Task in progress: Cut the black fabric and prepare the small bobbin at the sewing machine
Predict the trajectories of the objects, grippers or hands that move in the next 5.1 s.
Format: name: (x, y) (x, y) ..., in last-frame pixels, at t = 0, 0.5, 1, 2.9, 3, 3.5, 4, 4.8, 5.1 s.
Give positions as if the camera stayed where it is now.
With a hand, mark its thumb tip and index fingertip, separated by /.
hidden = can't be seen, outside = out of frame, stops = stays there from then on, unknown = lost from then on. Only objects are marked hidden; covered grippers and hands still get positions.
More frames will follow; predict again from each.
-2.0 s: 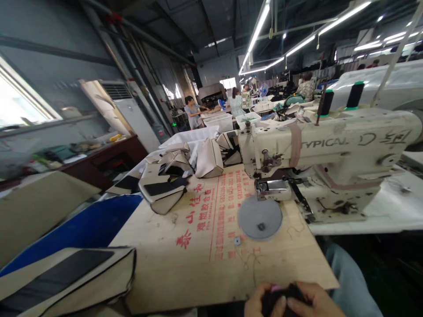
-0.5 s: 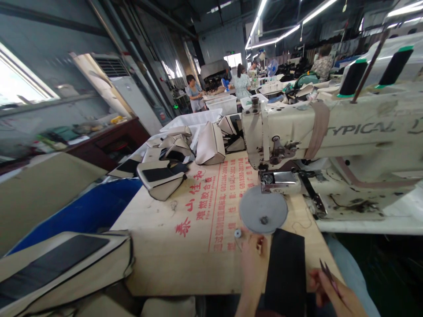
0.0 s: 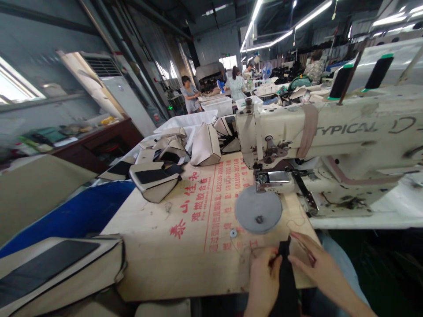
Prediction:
black fabric piece: (286, 277) (272, 297) (266, 287) (314, 235) (313, 236) (317, 234) (314, 234) (312, 261) (315, 263)
pink thread snips: (303, 271) (282, 266) (282, 258) (354, 238) (359, 242) (362, 256) (354, 251) (342, 242) (351, 240)
left hand: (278, 258)/(282, 258) (259, 267)/(261, 278) (236, 239)/(236, 238) (301, 230)/(290, 218) (302, 231)/(287, 214) (309, 246)/(312, 241) unknown
right hand: (293, 257)/(290, 240) (274, 269)/(277, 280) (271, 259)/(274, 267) (336, 228)/(330, 215) (339, 233)/(328, 219) (347, 252)/(337, 240) (355, 269)/(328, 248) (320, 239)/(328, 253) (322, 242)/(317, 237)

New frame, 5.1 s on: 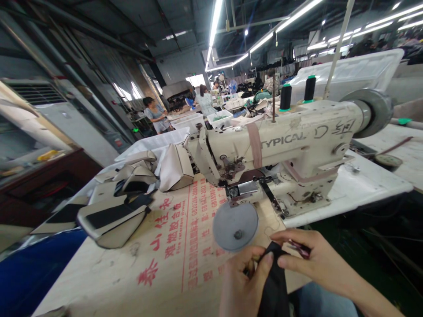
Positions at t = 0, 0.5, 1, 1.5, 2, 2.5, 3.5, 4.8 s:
black fabric piece: (274, 282) (275, 263) (273, 280) (271, 280) (267, 256) (275, 282) (276, 296) (229, 268)
pink thread snips: (299, 248) (303, 240) (294, 245) (295, 246) (290, 245) (298, 242) (298, 258) (271, 263)
small metal bobbin: hidden hidden hidden hidden (239, 251) (271, 254) (275, 264) (249, 259)
left hand: (273, 255)/(276, 264) (266, 261)/(265, 262) (269, 253)/(270, 259) (269, 250)/(272, 272) (236, 245)/(236, 240) (274, 258)/(265, 248) (284, 280)/(264, 249) unknown
right hand: (276, 257)/(275, 253) (281, 243)/(290, 254) (273, 248)/(280, 259) (274, 252)/(281, 260) (277, 243)/(276, 246) (278, 250)/(279, 260) (280, 273)/(290, 274) (251, 263)/(253, 263)

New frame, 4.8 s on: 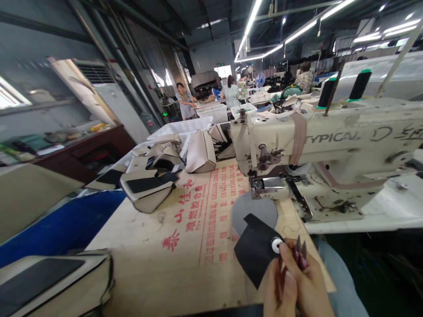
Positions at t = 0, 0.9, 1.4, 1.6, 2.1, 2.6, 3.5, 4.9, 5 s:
black fabric piece: (256, 248) (248, 246) (242, 243) (245, 246) (252, 246) (253, 240) (256, 235) (264, 237) (264, 238)
pink thread snips: (301, 254) (299, 261) (295, 266) (293, 268) (292, 260) (294, 261) (291, 263) (306, 253) (306, 253)
small metal bobbin: (277, 245) (275, 258) (269, 254) (274, 259) (282, 264) (284, 268) (280, 269) (288, 276) (288, 277)
right hand: (280, 249)/(279, 250) (285, 265)/(278, 245) unknown

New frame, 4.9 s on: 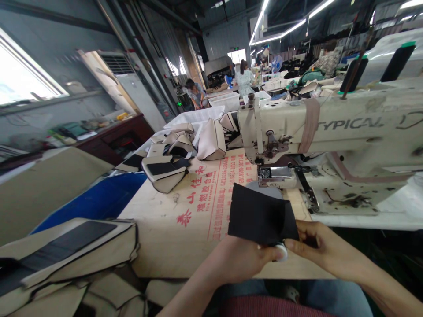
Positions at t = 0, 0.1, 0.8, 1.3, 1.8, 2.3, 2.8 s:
black fabric piece: (262, 217) (262, 218) (255, 217) (265, 207) (263, 203) (261, 199) (271, 211)
pink thread snips: (301, 234) (302, 234) (294, 234) (297, 235) (308, 230) (306, 238) (285, 237)
small metal bobbin: (281, 252) (281, 253) (275, 246) (273, 242) (276, 229) (272, 232) (269, 235)
left hand: (282, 257)/(281, 248) (282, 257)/(282, 247) (277, 250)/(277, 238) (276, 247)/(272, 219) (276, 234)/(268, 223) (277, 235)/(273, 228) (274, 239)/(269, 229)
right hand: (284, 243)/(297, 251) (284, 241)/(296, 250) (294, 238)/(303, 247) (275, 246)/(281, 249) (279, 236)/(281, 239) (276, 241)/(274, 240) (286, 233)/(285, 257)

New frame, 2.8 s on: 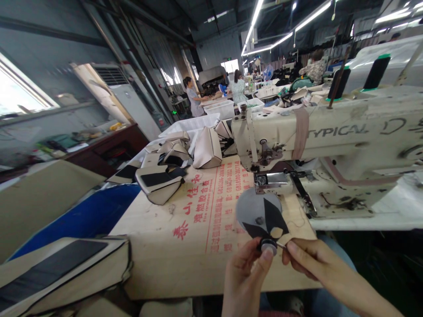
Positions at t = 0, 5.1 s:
black fabric piece: (270, 222) outside
right hand: (286, 244)/(287, 269) outside

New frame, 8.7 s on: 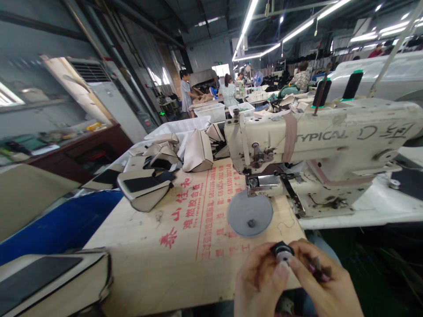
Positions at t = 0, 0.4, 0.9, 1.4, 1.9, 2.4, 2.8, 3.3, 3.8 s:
pink thread snips: (316, 268) (322, 271) (321, 258) (298, 258) (326, 261) (333, 262) (337, 266) (329, 263) (296, 253)
small metal bobbin: (284, 255) (286, 255) (280, 247) (285, 249) (287, 251) (295, 255) (294, 255) (284, 250) (280, 251)
left hand: (285, 265)/(277, 247) (291, 262)/(281, 252) (280, 250)/(275, 245) (285, 252)/(278, 247) (288, 253)/(280, 247) (301, 264)/(286, 245) (296, 264)/(284, 253) (287, 256)/(281, 247) (288, 258)/(279, 246)
right hand: (290, 261)/(287, 259) (294, 264)/(291, 262) (318, 248)/(298, 251) (300, 265)/(298, 283) (299, 267)/(299, 262) (301, 261)/(306, 268) (301, 261)/(303, 266) (307, 266)/(299, 258) (298, 257)/(292, 263)

